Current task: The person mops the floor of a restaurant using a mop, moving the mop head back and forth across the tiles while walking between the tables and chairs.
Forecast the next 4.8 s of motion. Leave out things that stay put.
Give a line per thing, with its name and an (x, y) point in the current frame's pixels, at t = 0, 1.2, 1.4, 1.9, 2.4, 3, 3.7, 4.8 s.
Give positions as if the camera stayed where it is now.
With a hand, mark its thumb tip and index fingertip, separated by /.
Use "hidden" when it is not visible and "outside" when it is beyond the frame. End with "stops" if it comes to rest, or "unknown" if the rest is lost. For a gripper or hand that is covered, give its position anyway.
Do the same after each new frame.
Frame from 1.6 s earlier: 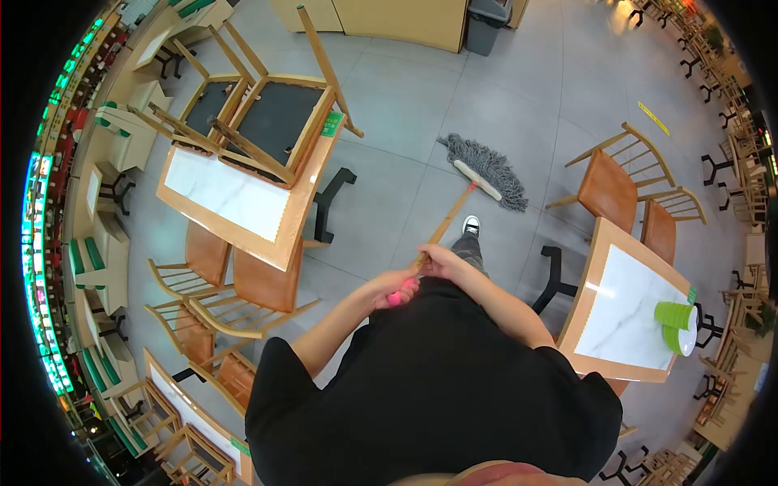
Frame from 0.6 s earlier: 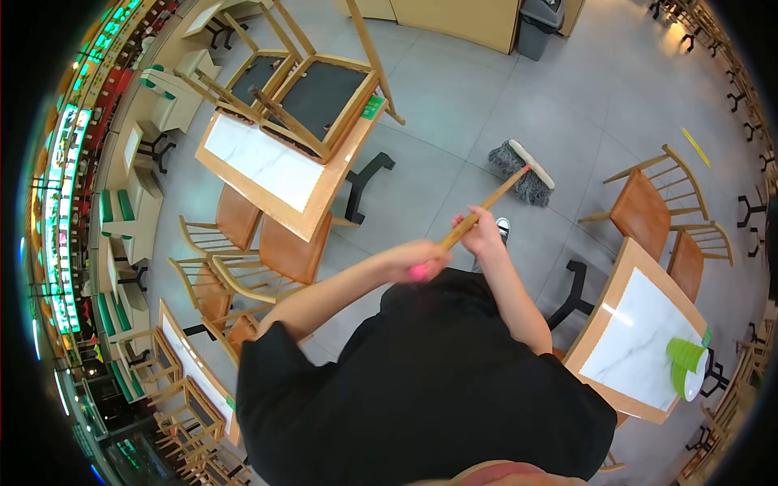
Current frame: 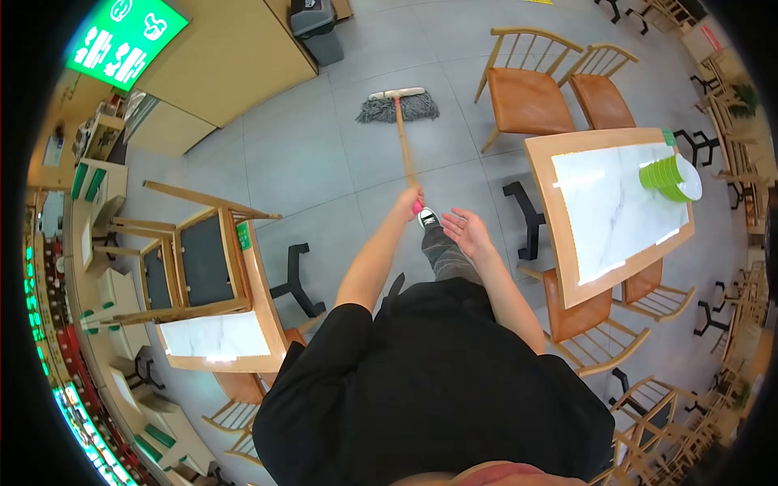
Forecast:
gray string mop with wooden handle: (397, 104) (377, 112) (378, 93) (364, 177) (367, 178) (394, 88) (362, 161) (395, 88)
left hand: (420, 187)/(419, 191) (402, 207)/(408, 219) (389, 167)/(392, 177) (371, 331)/(368, 332) (377, 304)/(375, 307) (394, 161)/(394, 167) (377, 281)/(377, 283) (393, 197)/(395, 203)
right hand: (461, 211)/(452, 210) (394, 199)/(404, 200) (409, 158)/(411, 163) (362, 242)/(366, 252) (365, 253)/(372, 252) (424, 188)/(422, 190) (363, 261)/(365, 266) (379, 187)/(385, 192)

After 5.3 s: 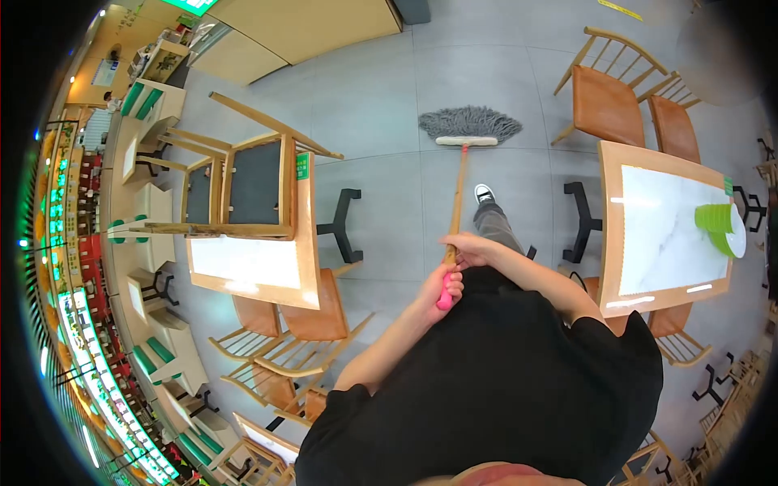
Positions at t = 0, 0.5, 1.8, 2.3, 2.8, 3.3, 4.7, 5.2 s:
gray string mop with wooden handle: (464, 151) (470, 116) (429, 25) (429, 47) (431, 138) (469, 52) (476, 122) (521, 65)
left hand: (454, 264)/(459, 269) (471, 168)/(470, 174) (463, 87)/(464, 92) (464, 166)/(463, 170) (410, 286)/(407, 279) (415, 154)/(416, 153) (407, 240)/(407, 237) (503, 157)/(496, 159)
right hand: (441, 240)/(444, 250) (452, 167)/(461, 169) (444, 92)/(447, 96) (445, 153)/(449, 153) (413, 250)/(412, 249) (425, 132)/(426, 133) (429, 197)/(432, 204) (504, 123)/(503, 132)

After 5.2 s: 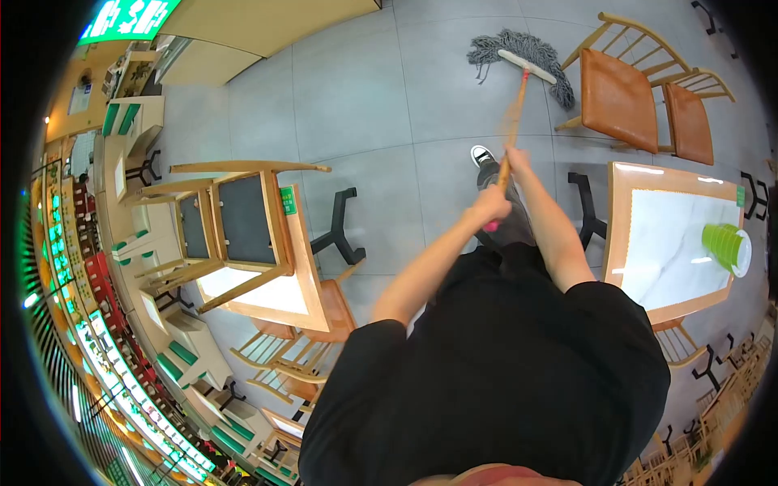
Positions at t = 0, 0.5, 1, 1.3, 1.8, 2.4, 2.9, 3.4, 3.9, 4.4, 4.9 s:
gray string mop with wooden handle: (525, 75) (493, 144) (497, 127) (524, 76) (506, 105) (429, 171) (437, 103) (469, 82) (548, 197) (542, 320) (465, 257)
left hand: (502, 202)/(494, 202) (424, 299)/(415, 299) (433, 289)/(429, 284) (487, 188)/(484, 192) (457, 262)/(452, 265) (425, 331)/(421, 327) (397, 248)/(387, 247) (517, 111)/(479, 100) (628, 257)/(606, 266) (639, 283)/(616, 297) (456, 67)/(458, 73)
right hand: (504, 143)/(503, 151) (435, 228)/(436, 232) (444, 219)/(449, 212) (478, 166)/(486, 155) (465, 187)/(472, 190) (427, 257)/(438, 250) (403, 196)/(410, 193) (460, 132)/(462, 132) (535, 218)/(536, 220) (547, 267)/(549, 272) (471, 143)/(469, 155)

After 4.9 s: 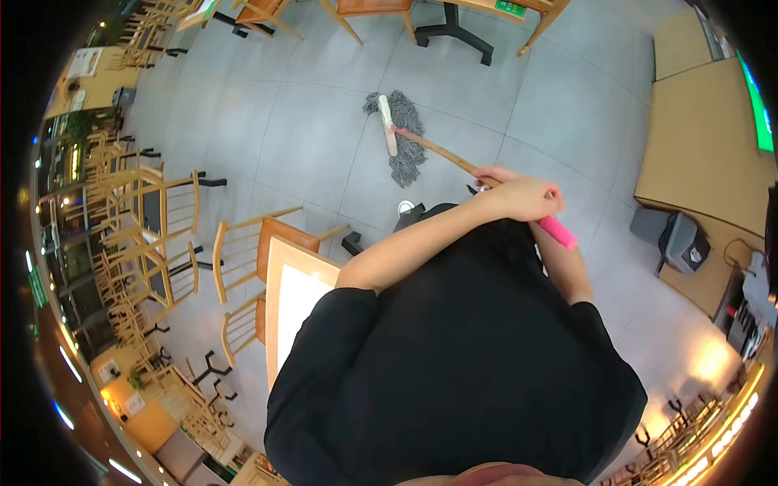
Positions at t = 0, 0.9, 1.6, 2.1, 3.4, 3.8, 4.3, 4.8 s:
gray string mop with wooden handle: (399, 130) (362, 111) (267, 143) (405, 166) (281, 202) (398, 184) (407, 171) (261, 180)
left hand: (562, 205)/(555, 204) (484, 152)/(479, 159) (361, 207)/(347, 197) (551, 204)/(555, 200) (398, 200)/(383, 180) (550, 199)/(547, 185) (541, 218)/(539, 209) (365, 219)/(354, 204)
right hand: (492, 180)/(483, 173) (516, 188)/(517, 177) (356, 175)/(357, 168) (625, 248)/(615, 230) (414, 182)/(413, 177) (601, 223)/(598, 214) (588, 242)/(585, 235) (335, 180)/(338, 178)

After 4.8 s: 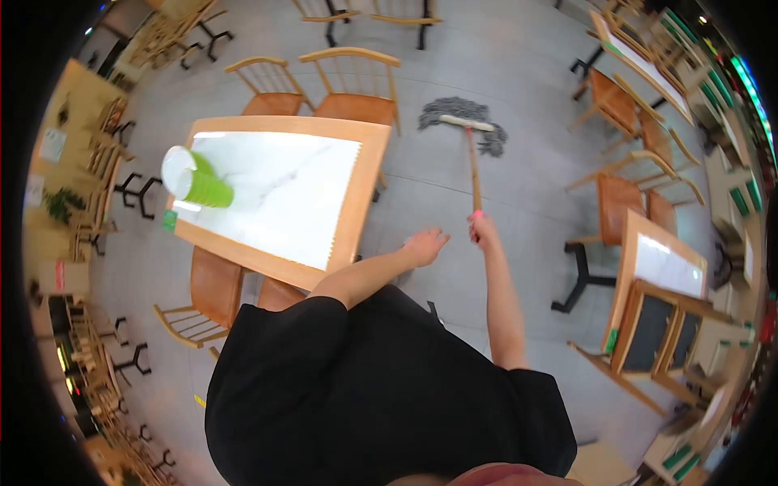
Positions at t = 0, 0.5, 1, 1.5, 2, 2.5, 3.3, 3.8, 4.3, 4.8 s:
gray string mop with wooden handle: (469, 132) (465, 135) (486, 277) (497, 206) (487, 168) (498, 292) (483, 160) (484, 193) (504, 259) (503, 168)
left hand: (433, 250)/(446, 237) (435, 271)/(446, 251) (468, 404)/(464, 401) (490, 294)/(485, 294) (485, 271)/(484, 272) (486, 400)/(485, 399) (473, 227)/(473, 234) (506, 263)/(505, 273) (505, 335)/(502, 340) (485, 274)/(485, 278)
right hand: (469, 216)/(471, 219) (475, 267)/(478, 268) (446, 451)/(445, 447) (487, 328)/(488, 333) (473, 296)/(477, 298) (485, 453)/(486, 451) (457, 245)/(461, 253) (495, 407)/(501, 395) (486, 424)/(492, 421) (495, 267)/(503, 270)

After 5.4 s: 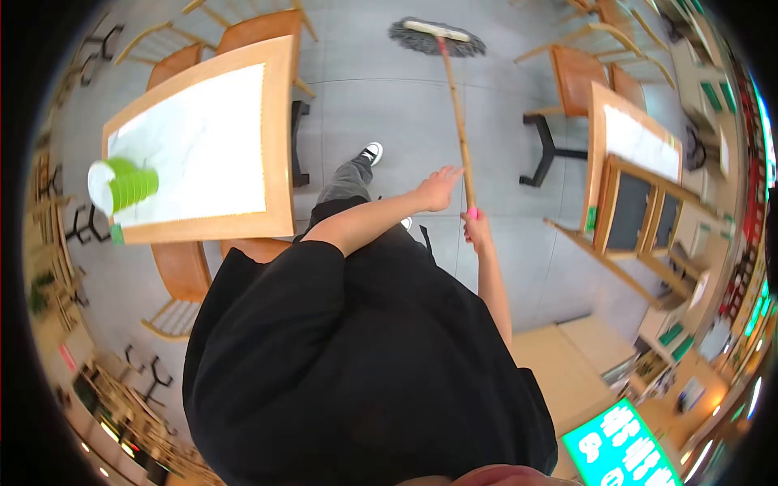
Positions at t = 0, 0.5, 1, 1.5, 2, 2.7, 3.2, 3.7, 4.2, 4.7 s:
gray string mop with wooden handle: (441, 43) (468, 183) (458, 139) (413, 38) (425, 97) (482, 217) (422, 64) (398, 60) (467, 195) (442, 133)
left hand: (448, 194)/(461, 170) (459, 311)/(464, 309) (471, 269)/(476, 267) (403, 123)/(407, 123) (453, 238)/(454, 232) (479, 344)/(481, 341) (423, 171)/(425, 171) (423, 180)/(427, 173) (455, 316)/(454, 305) (444, 236)/(447, 231)
right hand: (463, 213)/(467, 215) (466, 377)/(472, 373) (482, 329)/(488, 325) (387, 166)/(400, 162) (467, 297)/(477, 290) (492, 402)/(502, 394) (421, 220)/(435, 213) (433, 233)/(443, 222) (461, 392)/(471, 381) (456, 310)/(464, 301)

